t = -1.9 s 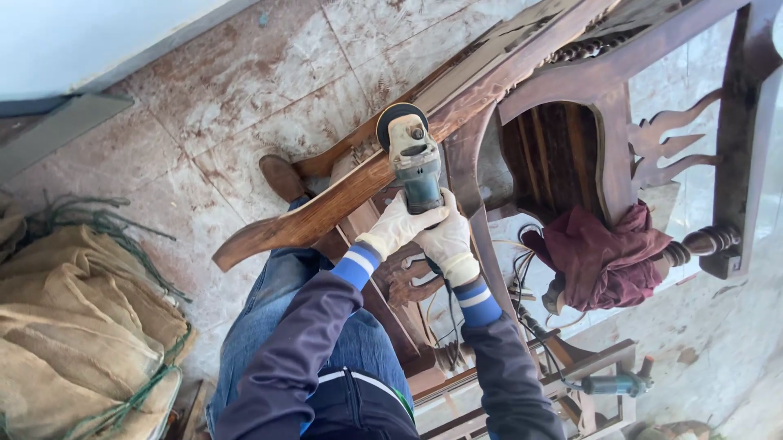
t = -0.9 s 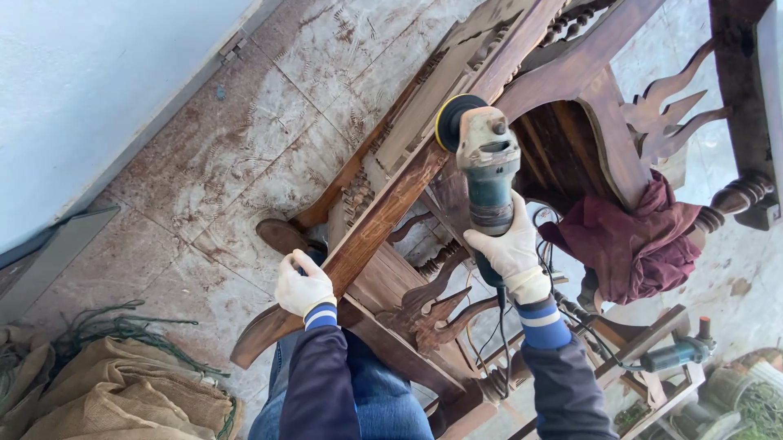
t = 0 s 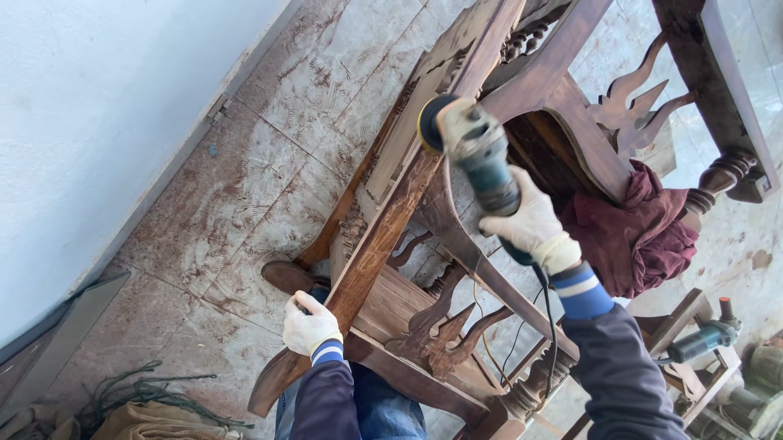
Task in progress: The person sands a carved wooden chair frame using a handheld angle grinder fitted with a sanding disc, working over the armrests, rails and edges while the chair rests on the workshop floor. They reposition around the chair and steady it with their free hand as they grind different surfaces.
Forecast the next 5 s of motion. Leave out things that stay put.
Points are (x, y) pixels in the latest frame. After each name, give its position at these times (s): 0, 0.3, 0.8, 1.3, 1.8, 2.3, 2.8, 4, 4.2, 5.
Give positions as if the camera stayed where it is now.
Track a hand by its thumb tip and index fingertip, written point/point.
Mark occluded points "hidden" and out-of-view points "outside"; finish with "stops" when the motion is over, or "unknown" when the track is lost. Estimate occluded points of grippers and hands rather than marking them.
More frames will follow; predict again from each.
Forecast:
teal angle grinder with yellow-rimmed sanding disc: (480, 156) (451, 164) (537, 51) (564, 12) (569, 9) (565, 34) (557, 30) (532, 68) (525, 81) (496, 141)
right hand: (482, 219)/(500, 169) (467, 227)/(475, 173) (519, 124)/(546, 77) (535, 84)/(564, 49) (536, 82)/(566, 48) (531, 102)/(560, 70) (526, 101)/(552, 69) (508, 135)/(533, 98) (503, 148)/(528, 107) (482, 204)/(503, 161)

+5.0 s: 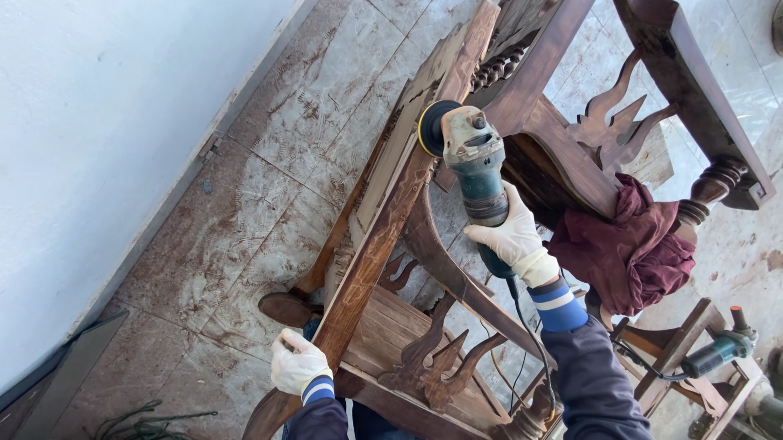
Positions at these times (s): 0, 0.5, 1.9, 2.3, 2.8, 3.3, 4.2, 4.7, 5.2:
teal angle grinder with yellow-rimmed sanding disc: (475, 166) (459, 213) (449, 231) (452, 236) (406, 278) (378, 329) (367, 343) (384, 348) (419, 304)
right hand: (466, 229)/(485, 186) (455, 272)/(474, 226) (473, 280)/(470, 230) (478, 283)/(474, 234) (435, 327)/(433, 274) (375, 386)/(402, 339) (370, 399)/(395, 350) (390, 402)/(409, 354) (408, 360)/(435, 318)

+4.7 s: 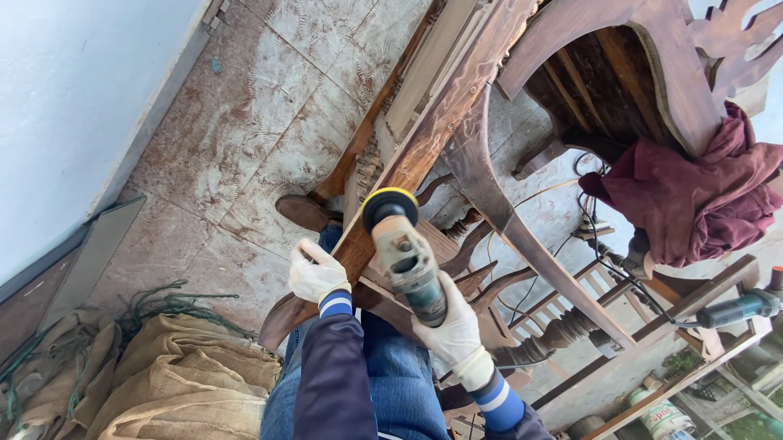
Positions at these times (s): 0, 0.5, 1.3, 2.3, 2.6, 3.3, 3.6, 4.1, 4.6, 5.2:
teal angle grinder with yellow-rimmed sanding disc: (409, 263) (449, 219) (443, 184) (488, 178) (471, 187) (477, 171) (489, 148) (496, 145) (477, 171) (492, 163)
right hand: (414, 317)/(435, 270) (435, 278)/(467, 234) (428, 250)/(461, 202) (443, 241)/(480, 209) (431, 245)/(472, 212) (443, 237)/(480, 201) (453, 220)/(486, 185) (459, 214)/(494, 179) (449, 240)/(483, 201) (461, 234)/(492, 201)

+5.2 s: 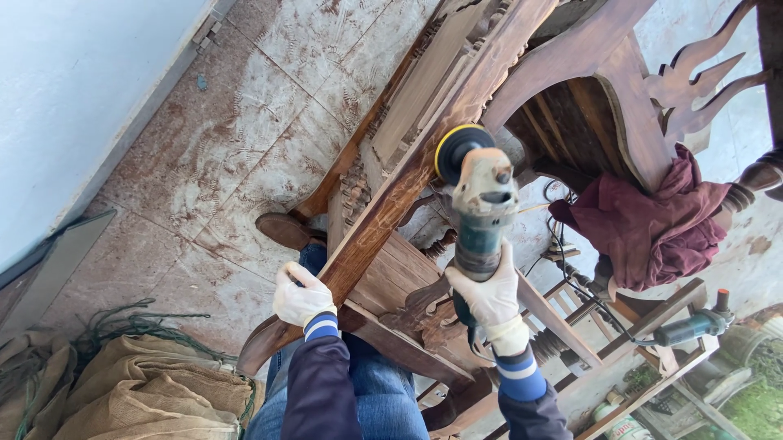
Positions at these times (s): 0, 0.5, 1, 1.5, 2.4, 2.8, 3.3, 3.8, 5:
teal angle grinder with yellow-rimmed sanding disc: (482, 205) (506, 172) (503, 195) (504, 200) (471, 210) (476, 206) (474, 204) (479, 205) (495, 187)
right hand: (449, 270)/(479, 240) (465, 239)/(496, 209) (462, 260)/(492, 234) (459, 264)/(490, 237) (442, 266)/(476, 238) (446, 268)/(479, 234) (446, 268)/(478, 231) (451, 270)/(479, 237) (460, 255)/(491, 224)

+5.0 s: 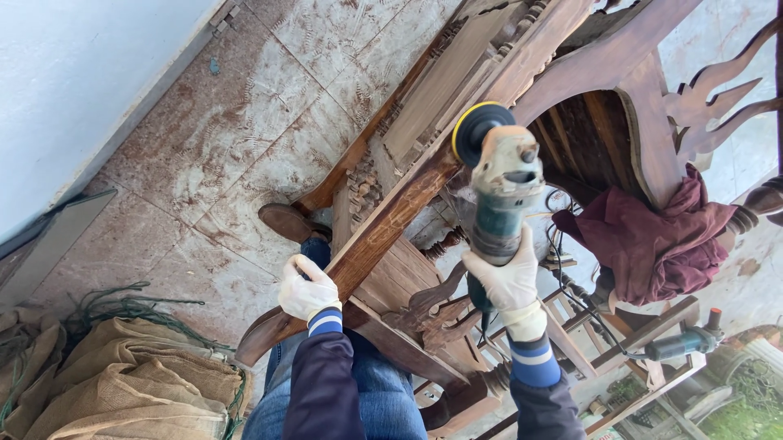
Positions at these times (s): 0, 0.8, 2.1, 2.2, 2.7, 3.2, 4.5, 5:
teal angle grinder with yellow-rimmed sanding disc: (503, 187) (493, 193) (403, 288) (417, 276) (424, 277) (443, 263) (419, 260) (436, 244)
right hand: (465, 253)/(497, 224) (463, 261)/(494, 230) (413, 338)/(433, 293) (418, 326)/(439, 286) (424, 327)/(441, 286) (438, 315)/(464, 275) (430, 312)/(451, 266) (442, 302)/(463, 253)

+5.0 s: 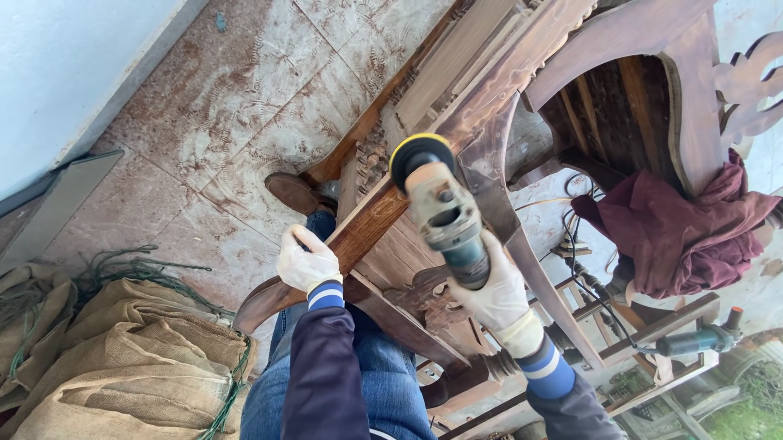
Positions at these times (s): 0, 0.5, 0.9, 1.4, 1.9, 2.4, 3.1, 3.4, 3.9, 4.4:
teal angle grinder with yellow-rimmed sanding disc: (447, 216) (447, 224) (478, 189) (405, 256) (495, 170) (399, 264) (453, 237) (407, 269) (455, 241) (465, 223)
right hand: (450, 277)/(475, 227) (454, 279)/(476, 233) (466, 257)/(495, 213) (430, 306)/(440, 252) (478, 242)/(516, 195) (423, 311)/(435, 261) (462, 289)/(490, 243) (438, 320)/(448, 260) (463, 293)/(492, 248) (467, 278)/(499, 237)

